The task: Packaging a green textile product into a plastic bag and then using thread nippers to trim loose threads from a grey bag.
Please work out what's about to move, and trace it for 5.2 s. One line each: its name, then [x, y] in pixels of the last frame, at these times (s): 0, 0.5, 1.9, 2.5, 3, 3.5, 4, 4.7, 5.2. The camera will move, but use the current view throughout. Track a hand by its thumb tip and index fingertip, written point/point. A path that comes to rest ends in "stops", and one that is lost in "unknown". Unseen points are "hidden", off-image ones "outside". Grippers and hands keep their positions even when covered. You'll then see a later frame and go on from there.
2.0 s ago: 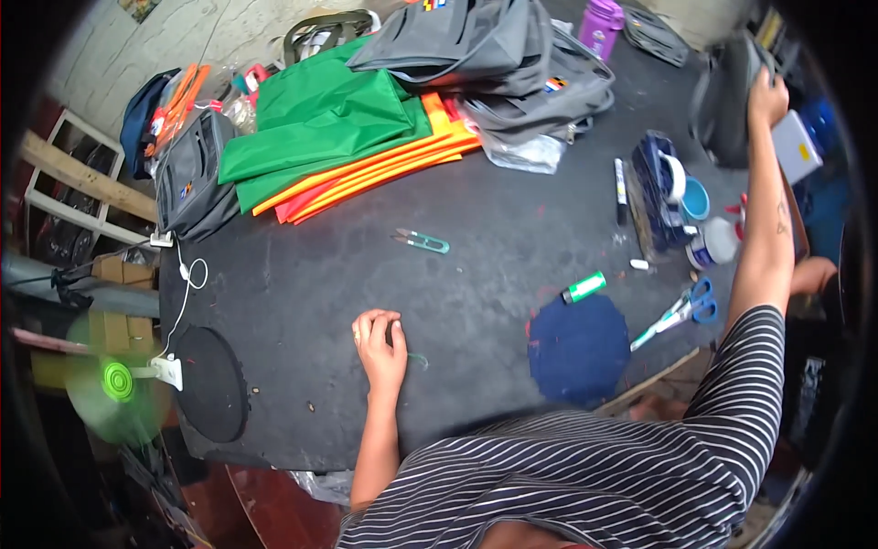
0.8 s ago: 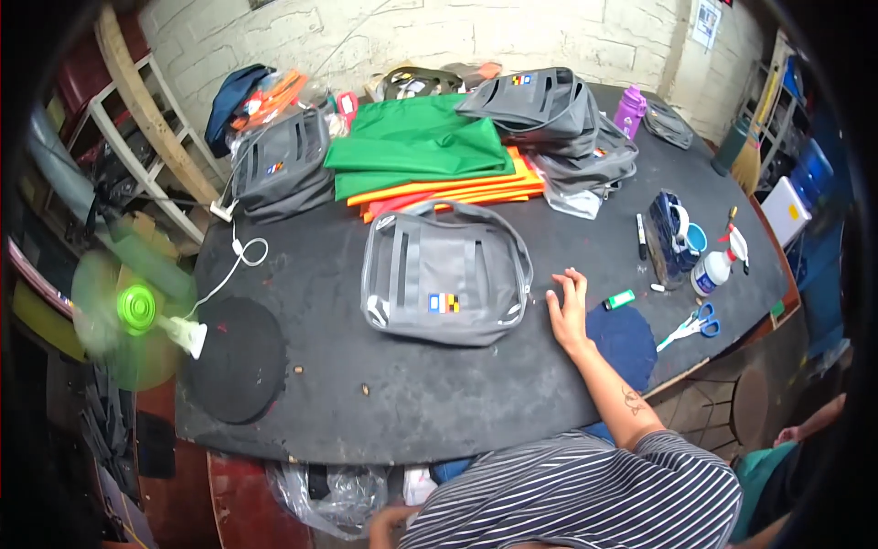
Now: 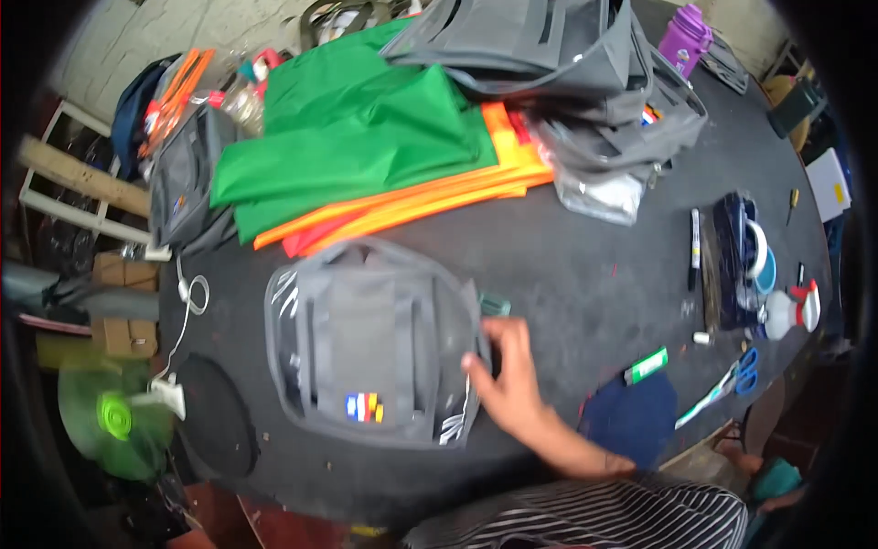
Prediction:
grey zip bag with clear front and flag patch: [373, 346] [388, 316] [383, 361] [377, 374] [376, 392] [377, 387] [376, 389] [377, 388] hidden
green thread nippers: [494, 305] [494, 305] [494, 305] [484, 295] [536, 325] [485, 405] [479, 421] [480, 424] [478, 406]
left hand: [402, 444]/[410, 445] [319, 500]/[322, 498] [344, 455]/[329, 430] [324, 476]/[290, 466] [469, 456]/[424, 414] [459, 453]/[426, 409] [453, 455]/[421, 411] [452, 455]/[421, 410] unknown
right hand: [470, 358]/[486, 324] [495, 304]/[495, 282] [575, 371]/[585, 349] [500, 329]/[495, 302] [531, 340]/[544, 316] [502, 408]/[511, 383] [493, 420]/[494, 406] [493, 424]/[493, 410] [482, 408]/[486, 393]

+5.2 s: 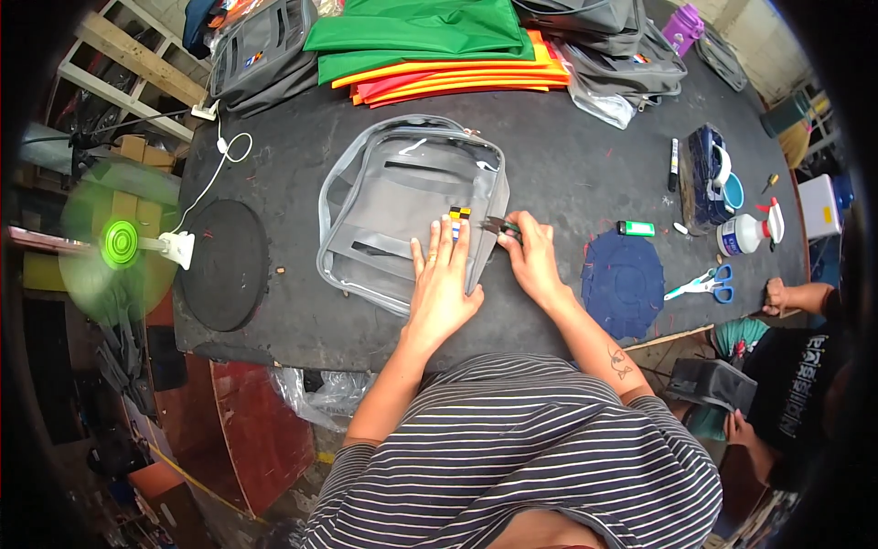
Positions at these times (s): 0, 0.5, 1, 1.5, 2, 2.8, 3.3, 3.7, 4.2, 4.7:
green thread nippers: [503, 228] [507, 223] [506, 221] [516, 206] [538, 223] [509, 230] [506, 232] [506, 238] [516, 234] [545, 214]
right hand: [503, 238]/[510, 220] [501, 228]/[517, 220] [501, 225]/[515, 218] [509, 215]/[512, 208] [521, 224]/[533, 214] [507, 238]/[515, 222] [500, 242]/[508, 219] [503, 248]/[506, 223] [507, 239]/[519, 217] [538, 224]/[548, 202]

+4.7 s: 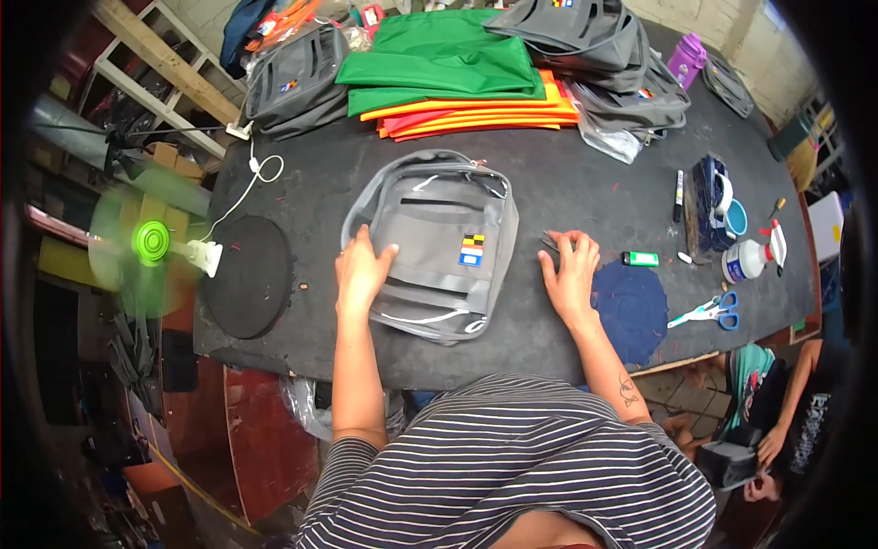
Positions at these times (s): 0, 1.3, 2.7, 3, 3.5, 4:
grey zip bag with clear front and flag patch: [434, 247] [432, 261] [460, 277] [481, 275] [467, 250] [468, 261]
green thread nippers: [553, 244] [581, 258] stops
left hand: [386, 244]/[363, 224] [363, 357]/[388, 239] [384, 283]/[411, 241] [492, 300]/[515, 288] [473, 284]/[491, 241] [470, 283]/[474, 278]
right hand: [547, 254]/[556, 233] [556, 279]/[560, 243] [612, 341]/[593, 344] [605, 346]/[576, 353] [611, 351]/[575, 356] [598, 377]/[568, 360]

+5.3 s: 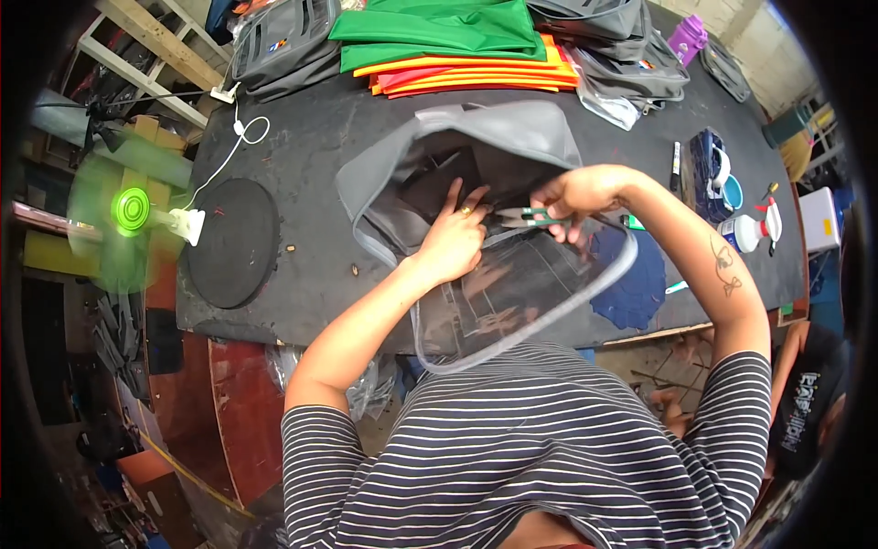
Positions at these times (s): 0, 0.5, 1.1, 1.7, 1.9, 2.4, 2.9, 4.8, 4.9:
grey zip bag with clear front and flag patch: [477, 220] [476, 229] [472, 227] [470, 226] [466, 224] [463, 226] [466, 227] [458, 224] [457, 226]
green thread nippers: [528, 217] [507, 238] [500, 234] [493, 234] [492, 237] [492, 236] [491, 236] [479, 237] [478, 238]
left hand: [477, 249]/[476, 237] [475, 244]/[476, 234] [473, 237]/[469, 239] [463, 239]/[469, 238] [455, 243]/[468, 240] [454, 242]/[466, 237] [459, 246]/[459, 245] [456, 237]/[452, 242] [453, 241]/[451, 242]
right hand: [544, 220]/[542, 226] [520, 243]/[519, 233] [520, 239]/[513, 229] [523, 242]/[512, 232] [521, 242]/[512, 232] [517, 243]/[508, 231] [520, 245]/[507, 232] [496, 248]/[494, 235] [495, 247]/[493, 234]

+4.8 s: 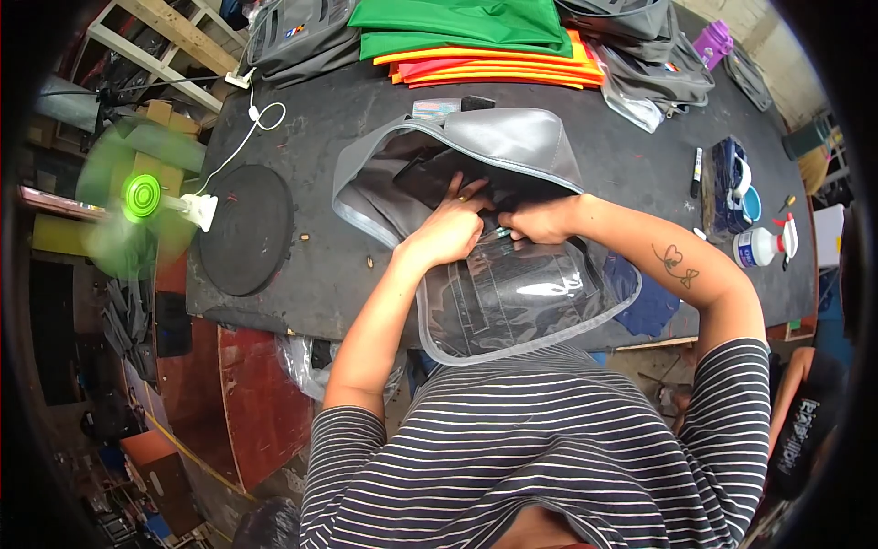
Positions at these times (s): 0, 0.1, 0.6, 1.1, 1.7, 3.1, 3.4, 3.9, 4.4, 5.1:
grey zip bag with clear front and flag patch: [477, 220] [477, 221] [477, 219] [476, 219] [476, 220] [536, 157] [537, 165] [558, 240] [491, 197] [492, 245]
green thread nippers: [498, 233] [497, 235] [498, 232] [497, 235] [496, 233] [634, 225] stops
left hand: [475, 233]/[471, 237] [471, 236]/[470, 237] [471, 235]/[471, 236] [472, 232]/[475, 229] [472, 230]/[476, 229] [482, 247]/[468, 215] [452, 228]/[457, 212] [474, 190]/[499, 148] [421, 119]/[465, 70] [546, 212]/[567, 190]
right hand: [514, 245]/[513, 232] [514, 244]/[512, 230] [513, 239]/[512, 227] [519, 244]/[513, 233] [511, 241]/[510, 230] [633, 157]/[635, 149] [651, 109]/[633, 110] [414, 238]/[410, 179] [630, 122]/[589, 89] [678, 139]/[573, 107]

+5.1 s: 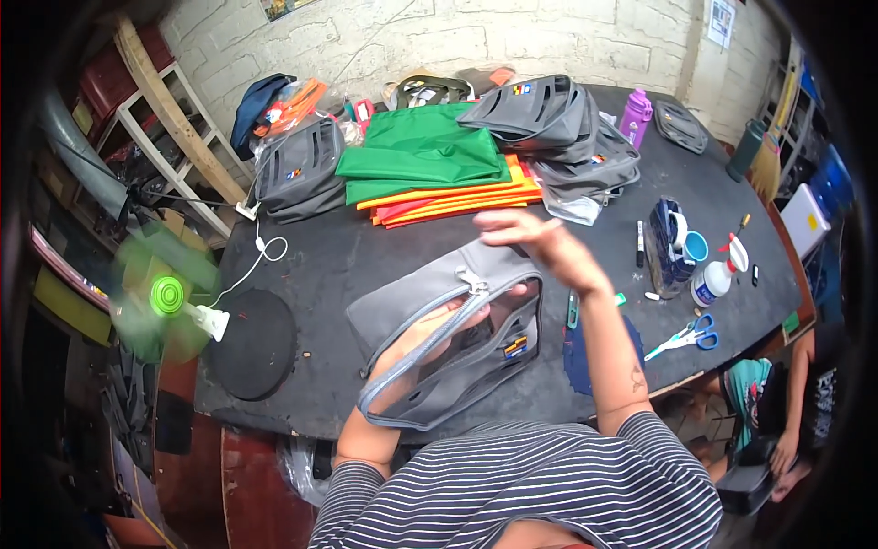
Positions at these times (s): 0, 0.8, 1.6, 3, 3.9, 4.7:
grey zip bag with clear front and flag patch: [447, 336] [425, 326] [421, 317] [448, 288] [403, 316] [443, 334]
left hand: [481, 307]/[500, 290] [393, 268]/[439, 245] [418, 258]/[454, 234] [392, 338]/[393, 322] [415, 305]/[432, 292] [401, 282]/[416, 268]
right hand: [566, 229]/[500, 228] [487, 251]/[486, 268] [494, 263]/[495, 254] [539, 311]/[534, 290] [465, 348]/[454, 307] [444, 227]/[441, 243]

